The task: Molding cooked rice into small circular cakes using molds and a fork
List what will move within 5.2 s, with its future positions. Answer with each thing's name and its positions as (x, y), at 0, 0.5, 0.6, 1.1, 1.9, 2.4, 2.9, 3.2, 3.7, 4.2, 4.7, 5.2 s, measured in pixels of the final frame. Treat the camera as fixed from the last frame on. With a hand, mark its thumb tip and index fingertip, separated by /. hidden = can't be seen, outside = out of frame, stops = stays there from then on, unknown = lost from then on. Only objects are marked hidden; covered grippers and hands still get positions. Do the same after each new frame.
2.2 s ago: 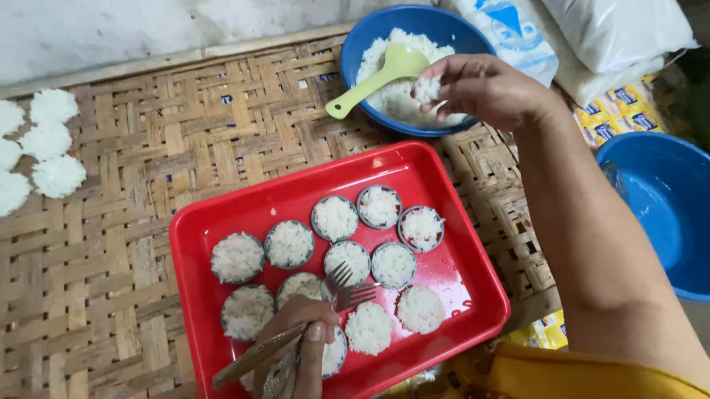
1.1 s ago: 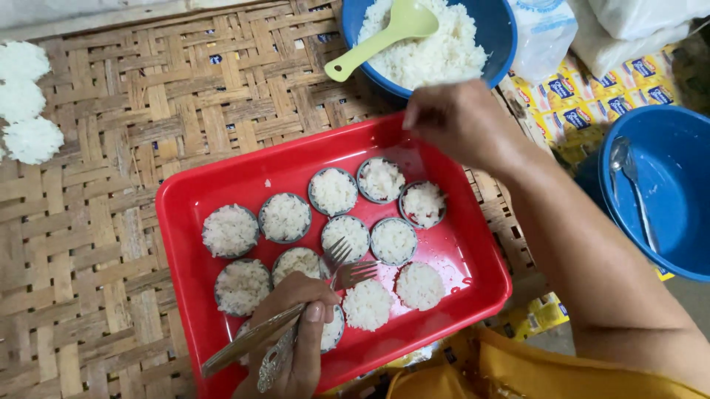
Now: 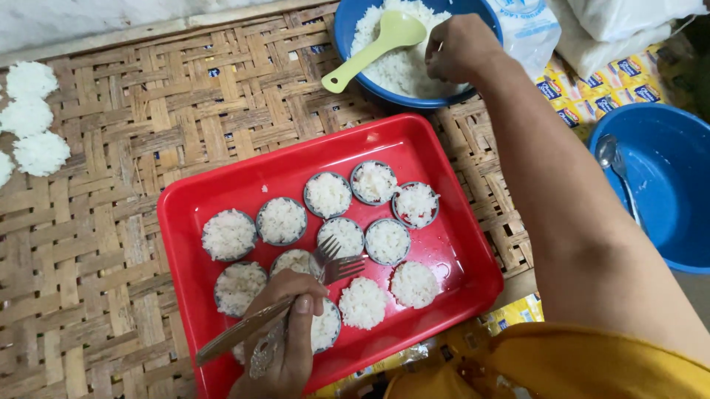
metal fork with ornate handle: (293, 304) (289, 305) (286, 307) (263, 307) (393, 201) (329, 172) (283, 165) (302, 177) (308, 176) (306, 174) (304, 175) (297, 174)
metal fork with plain long handle: (280, 306) (272, 307) (267, 306) (240, 297) (406, 196) (490, 125) (496, 140) (471, 154) (471, 154) (458, 155) (451, 155) (439, 154)
left hand: (310, 297)/(324, 292) (306, 296)/(321, 291) (302, 292)/(316, 289) (277, 286)/(297, 274) (411, 217)/(410, 234) (350, 159)/(365, 124) (312, 156)/(311, 143) (324, 175)/(319, 166) (331, 176)/(327, 167) (325, 175)/(325, 168) (324, 175)/(326, 169) (318, 170)/(315, 164)
right hand: (438, 71)/(432, 60) (440, 206)/(418, 206) (429, 214)/(419, 211) (428, 211)/(427, 210) (442, 203)/(426, 172) (526, 115)/(514, 103) (512, 119)/(500, 119) (483, 135)/(469, 131) (481, 135)/(473, 131) (467, 141)/(461, 137) (463, 140)/(456, 137) (451, 141)/(444, 137)

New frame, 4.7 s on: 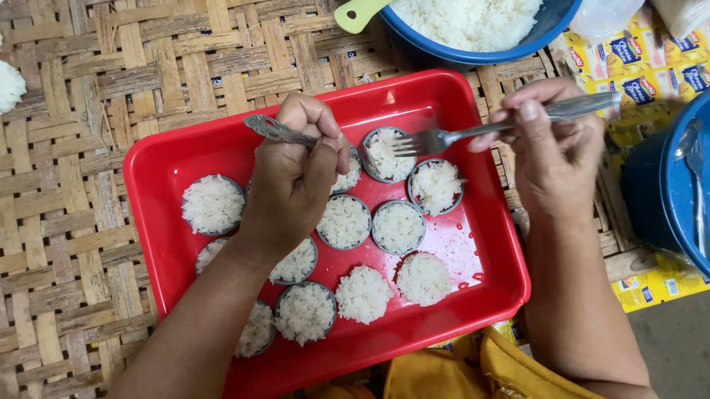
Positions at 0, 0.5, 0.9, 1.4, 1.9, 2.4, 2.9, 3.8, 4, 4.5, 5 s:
metal fork with ornate handle: (306, 140) (295, 141) (304, 137) (308, 144) (322, 142) (326, 144) (333, 148) (351, 153) (336, 151) (332, 145) (319, 140)
metal fork with plain long handle: (506, 125) (490, 122) (486, 122) (497, 125) (508, 118) (514, 124) (514, 134) (532, 132) (528, 123) (513, 125) (487, 130)
left hand: (333, 142)/(335, 134) (323, 136)/(319, 129) (324, 141)/(330, 129) (336, 143)/(338, 136) (346, 143)/(349, 132) (351, 145)/(355, 134) (357, 150)/(361, 136) (371, 158)/(377, 147) (362, 151)/(366, 136) (350, 147)/(359, 135) (338, 142)/(346, 129)
right hand: (528, 106)/(519, 100) (511, 106)/(502, 99) (498, 105)/(487, 100) (512, 109)/(501, 103) (522, 101)/(513, 94) (522, 106)/(514, 102) (516, 112)/(510, 108) (543, 107)/(534, 101) (538, 97)/(532, 94) (528, 104)/(525, 96) (496, 111)/(486, 106)

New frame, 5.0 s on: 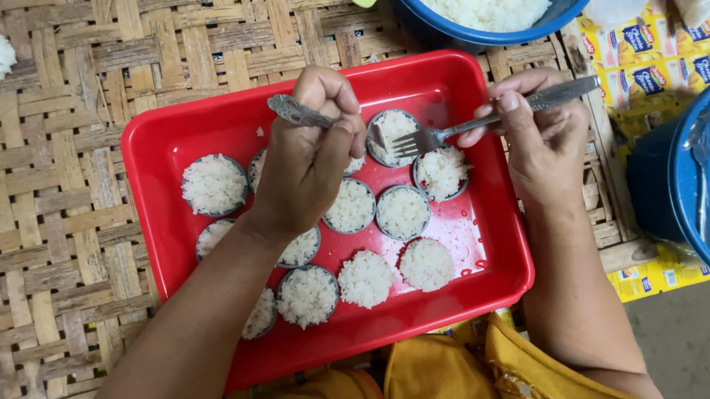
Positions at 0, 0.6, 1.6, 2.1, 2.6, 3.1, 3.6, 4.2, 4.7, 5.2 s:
metal fork with ornate handle: (325, 122) (325, 123) (322, 121) (321, 118) (318, 117) (278, 110) (305, 122) (330, 139) (384, 155) (382, 160)
metal fork with plain long handle: (497, 116) (497, 116) (498, 102) (496, 105) (492, 97) (483, 104) (473, 114) (572, 157) (569, 174) (553, 188)
left hand: (345, 124)/(354, 110) (343, 127)/(352, 113) (346, 120)/(347, 109) (340, 119)/(346, 105) (340, 119)/(343, 106) (300, 105)/(294, 88) (329, 126)/(334, 116) (358, 141)/(359, 127) (408, 166)/(413, 153) (405, 166)/(410, 155)
right hand: (508, 96)/(498, 91) (504, 102)/(501, 93) (520, 86)/(516, 77) (508, 89)/(505, 80) (507, 82)/(506, 73) (498, 93)/(498, 80) (482, 102)/(481, 93) (584, 128)/(582, 126) (580, 159)/(575, 154) (552, 174)/(557, 170)

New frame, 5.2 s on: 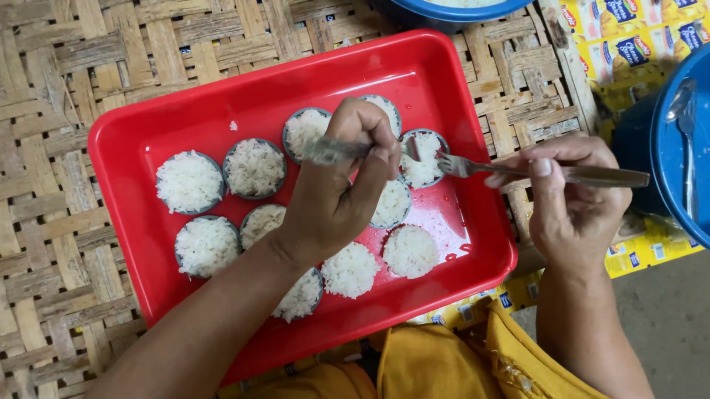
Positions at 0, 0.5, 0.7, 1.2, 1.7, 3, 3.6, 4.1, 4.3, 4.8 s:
metal fork with ornate handle: (361, 150) (382, 163) (394, 174) (380, 168) (361, 148) (362, 157) (360, 155) (362, 154) (361, 155) (359, 149)
left hand: (385, 156)/(389, 144) (404, 170)/(411, 160) (416, 181)/(422, 172) (407, 173)/(409, 166) (383, 160)/(389, 147) (386, 165)/(390, 154) (380, 162)/(386, 155) (381, 164)/(387, 154) (380, 166)/(390, 156) (377, 164)/(386, 151)
right hand: (538, 158)/(544, 154) (548, 149)/(549, 143) (542, 147)/(540, 140) (556, 147)/(555, 141) (562, 143)/(562, 139) (561, 147)/(559, 142) (570, 155)/(574, 147) (564, 161)/(568, 152) (541, 156)/(542, 151) (548, 154)/(551, 149)

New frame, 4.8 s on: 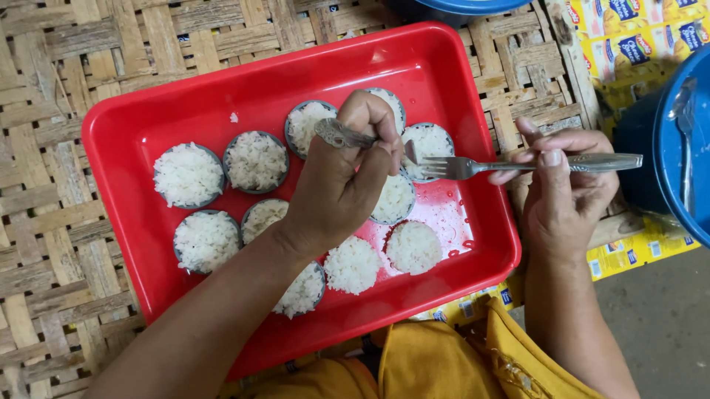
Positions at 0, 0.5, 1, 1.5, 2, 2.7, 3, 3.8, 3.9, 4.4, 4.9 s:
metal fork with ornate handle: (364, 141) (360, 143) (364, 147) (365, 148) (364, 149) (362, 148) (351, 148) (362, 153) (366, 153) (368, 149) (375, 153)
metal fork with plain long handle: (530, 165) (527, 165) (547, 162) (521, 141) (519, 142) (525, 150) (522, 153) (545, 146) (567, 138) (575, 111) (581, 138)
left hand: (382, 156)/(392, 143) (379, 157)/(390, 144) (384, 157)/(391, 149) (384, 158)/(390, 151) (386, 157)/(390, 150) (384, 158)/(388, 149) (373, 158)/(381, 146) (388, 161)/(394, 150) (386, 162)/(393, 152) (385, 161)/(393, 148) (397, 165)/(403, 152)
right hand: (552, 150)/(555, 145) (548, 150)/(555, 144) (575, 146)/(580, 139) (534, 125)/(539, 121) (531, 126)/(533, 121) (539, 130)/(544, 128) (532, 134)/(535, 130) (545, 129)/(551, 129) (575, 116)/(584, 115) (581, 86)/(589, 78) (585, 104)/(594, 100)

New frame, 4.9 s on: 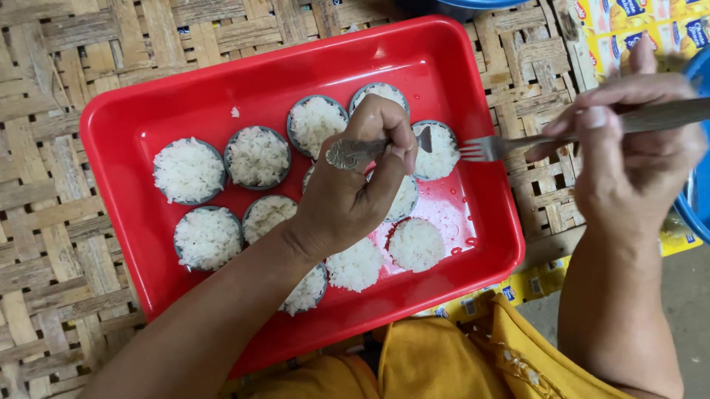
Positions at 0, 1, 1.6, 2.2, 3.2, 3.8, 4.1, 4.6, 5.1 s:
metal fork with plain long handle: (586, 132) (535, 184) (499, 206) (558, 188) (564, 176) (550, 173) (545, 174) (538, 168) (537, 179)
left hand: (399, 160)/(406, 146) (400, 164)/(409, 152) (409, 163)/(414, 156) (407, 167)/(413, 160) (408, 164)/(416, 154) (402, 164)/(411, 154) (402, 162)/(411, 149) (403, 165)/(407, 154) (383, 157)/(392, 143)
right hand: (590, 97)/(600, 93) (530, 162)/(544, 176) (488, 200)/(500, 212) (568, 175)/(568, 165) (586, 161)/(591, 155) (574, 162)/(572, 154) (568, 165)/(568, 155) (559, 155)/(558, 150) (556, 167)/(554, 159)

